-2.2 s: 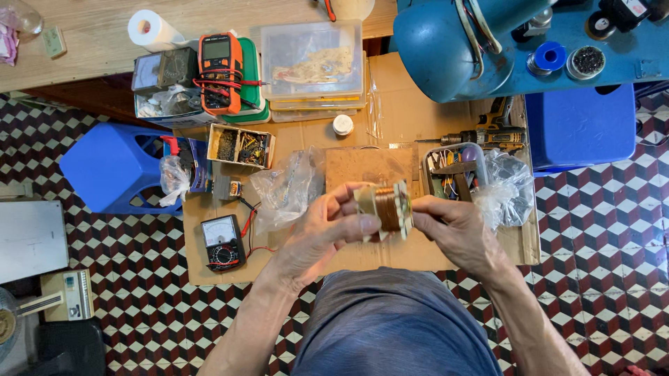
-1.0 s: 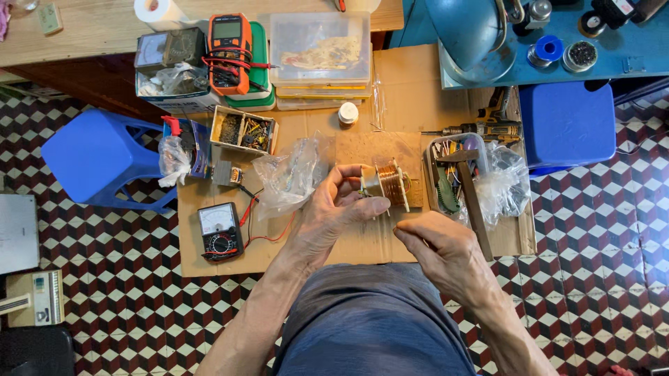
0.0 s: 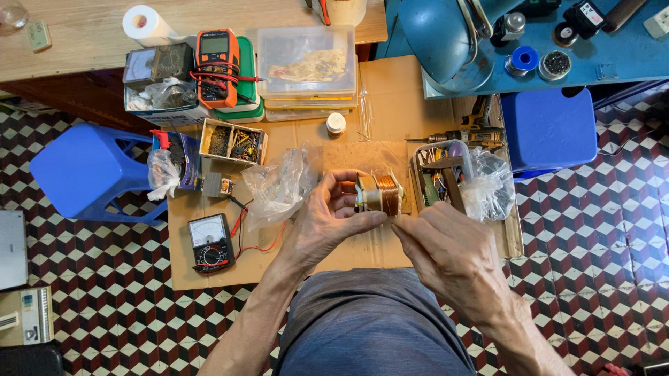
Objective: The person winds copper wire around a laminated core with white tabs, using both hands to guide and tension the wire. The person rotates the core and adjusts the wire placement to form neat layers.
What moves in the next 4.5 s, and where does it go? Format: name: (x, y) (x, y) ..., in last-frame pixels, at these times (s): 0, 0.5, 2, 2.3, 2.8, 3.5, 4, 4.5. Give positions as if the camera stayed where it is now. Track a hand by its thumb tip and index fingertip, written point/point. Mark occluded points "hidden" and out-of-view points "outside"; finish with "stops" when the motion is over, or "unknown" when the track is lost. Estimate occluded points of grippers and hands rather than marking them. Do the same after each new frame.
white-tabbed bobbin wound with copper wire: (379, 195) (383, 226) (366, 196) (366, 191) (360, 184) (356, 183) (355, 185) (361, 192)
left hand: (380, 219)/(362, 177) (377, 251)/(369, 205) (363, 215)/(350, 178) (359, 210)/(350, 175) (356, 200)/(343, 169) (349, 196)/(341, 168) (352, 196)/(342, 170) (355, 205)/(344, 176)
right hand: (402, 236)/(401, 223) (395, 171)/(393, 168) (387, 191)/(389, 189) (375, 212)/(382, 213) (376, 230)/(375, 221) (369, 222)/(368, 216) (375, 217)/(374, 210) (383, 166)/(382, 163)

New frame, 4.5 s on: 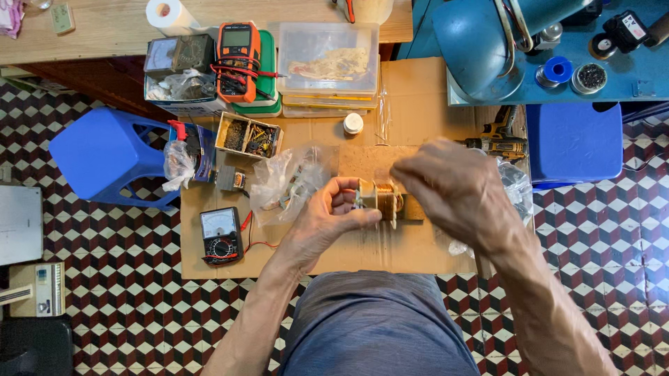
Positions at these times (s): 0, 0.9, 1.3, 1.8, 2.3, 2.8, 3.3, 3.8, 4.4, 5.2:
white-tabbed bobbin wound with copper wire: (379, 202) (380, 193) (372, 188) (380, 199) (387, 209) (385, 202) (377, 193) (367, 187) (365, 188) (373, 208)
left hand: (374, 216)/(362, 183) (369, 209)/(366, 178) (367, 196)/(360, 173) (376, 210)/(367, 182) (381, 218)/(370, 187) (376, 214)/(369, 185) (367, 205)/(364, 178) (360, 198)/(357, 177) (355, 201)/(355, 181) (367, 216)/(362, 193)
right hand: (405, 178)/(404, 175) (385, 210)/(385, 215) (394, 223)/(392, 219) (403, 175)/(404, 172) (402, 155)/(403, 151) (391, 161)/(390, 158) (388, 181)/(386, 179) (380, 220)/(378, 219) (374, 219)/(374, 220) (393, 154)/(391, 151)

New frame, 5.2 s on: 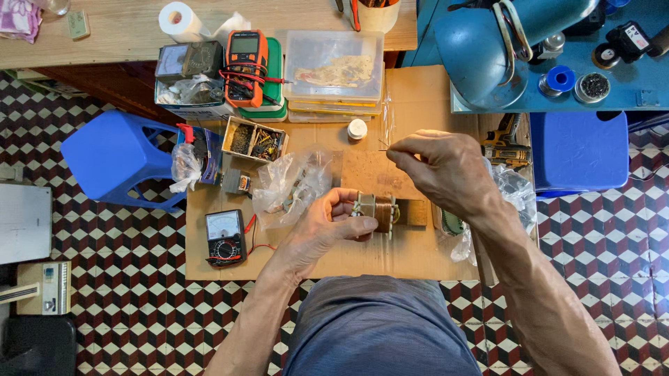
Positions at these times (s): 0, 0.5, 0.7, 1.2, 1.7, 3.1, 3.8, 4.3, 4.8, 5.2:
white-tabbed bobbin wound with copper wire: (375, 213) (376, 215) (373, 206) (381, 215) (373, 194) (368, 193) (382, 222) (378, 197) (388, 224) (381, 198)
left hand: (370, 221)/(365, 198) (368, 223)/(366, 200) (370, 212)/(364, 194) (375, 223)/(366, 199) (356, 184)/(371, 180) (365, 186)/(375, 187) (390, 242)/(385, 206) (387, 206)/(380, 185) (397, 248)/(390, 210) (394, 217)/(381, 182)
right hand: (396, 161)/(394, 157) (386, 176)/(383, 173) (403, 191)/(403, 189) (402, 157)/(398, 155) (398, 222)/(396, 216) (402, 212)/(401, 210) (411, 180)/(411, 181) (400, 248)/(399, 246) (411, 182)/(409, 184) (412, 240)/(411, 233)

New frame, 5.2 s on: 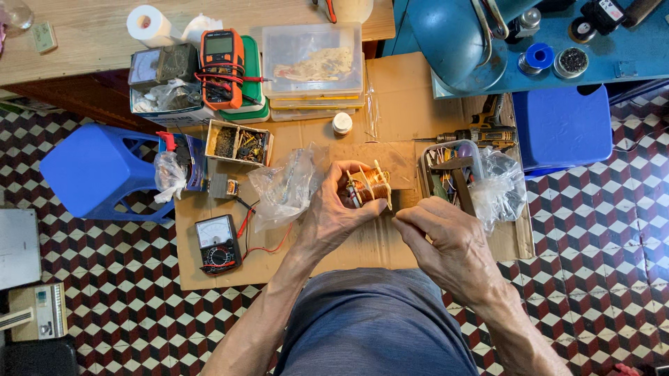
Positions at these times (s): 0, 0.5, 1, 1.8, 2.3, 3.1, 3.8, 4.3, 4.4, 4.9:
white-tabbed bobbin wound with copper wire: (368, 187) (373, 195) (358, 186) (387, 222) (377, 203) (374, 193) (386, 206) (386, 201) stops
left hand: (383, 204)/(367, 171) (369, 194)/(373, 181) (341, 173)/(358, 176) (393, 234)/(394, 206) (396, 221)/(379, 185) (391, 202)/(372, 174) (387, 195)/(386, 188) (372, 191)/(387, 193) (367, 190)/(384, 191) (363, 187)/(384, 191)
right hand: (401, 226)/(401, 219) (397, 220)/(395, 213) (405, 210)/(400, 209) (396, 181)/(391, 179) (409, 218)/(411, 214) (414, 226)/(413, 222) (408, 215)/(405, 217) (409, 207)/(407, 210) (410, 207)/(408, 210) (415, 206)/(411, 207)

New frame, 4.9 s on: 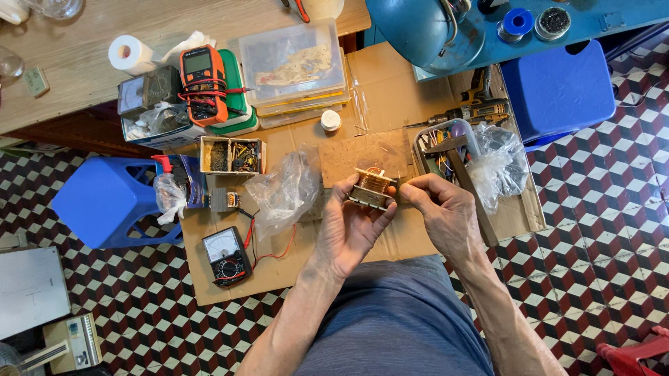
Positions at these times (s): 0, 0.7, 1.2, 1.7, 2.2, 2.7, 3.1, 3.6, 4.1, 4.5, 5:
white-tabbed bobbin wound with copper wire: (372, 188) (379, 207) (379, 196) (371, 183) (365, 183) (365, 187) (367, 184) (369, 184) (375, 208) (374, 203) (368, 186)
left hand: (350, 178)/(374, 178) (365, 200)/(389, 194) (397, 214)/(377, 174) (389, 199)/(362, 165) (376, 185)/(361, 168) (368, 183)/(360, 172) (356, 176)/(364, 174) (352, 172)/(368, 174) (383, 226)/(379, 190) (387, 221)/(368, 178) (384, 197)/(358, 167)
right hand: (407, 189)/(404, 191) (406, 181)/(402, 182) (413, 191)/(412, 188) (407, 208)/(407, 207) (397, 214)/(397, 212) (397, 208)/(395, 208) (395, 202)/(391, 205) (400, 194)/(394, 198) (395, 192)/(390, 188) (403, 186)/(407, 187) (402, 216)/(402, 213)

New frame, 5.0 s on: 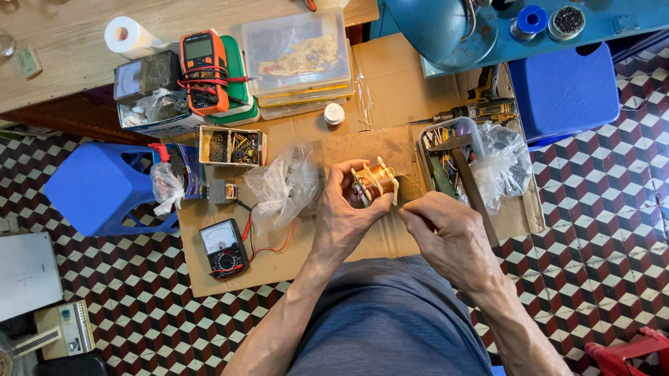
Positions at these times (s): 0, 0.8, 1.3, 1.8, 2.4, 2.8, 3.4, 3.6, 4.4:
white-tabbed bobbin wound with copper wire: (373, 183) (369, 184) (371, 184) (368, 184) (372, 184) (389, 200) (385, 203) (381, 194) (381, 181)
left hand: (390, 194)/(364, 163) (371, 178)/(370, 174) (363, 179)/(367, 175) (353, 173)/(363, 173) (353, 173)/(366, 174) (377, 192)/(394, 189) (397, 220)/(379, 183) (397, 209)/(374, 176) (394, 191)/(370, 165)
right hand: (407, 215)/(407, 211) (397, 208)/(395, 206) (395, 208)/(392, 207) (396, 199)/(393, 197) (401, 190)/(397, 188) (405, 184)/(394, 184) (412, 181)/(413, 181) (420, 193)/(421, 197) (411, 213)/(411, 208)

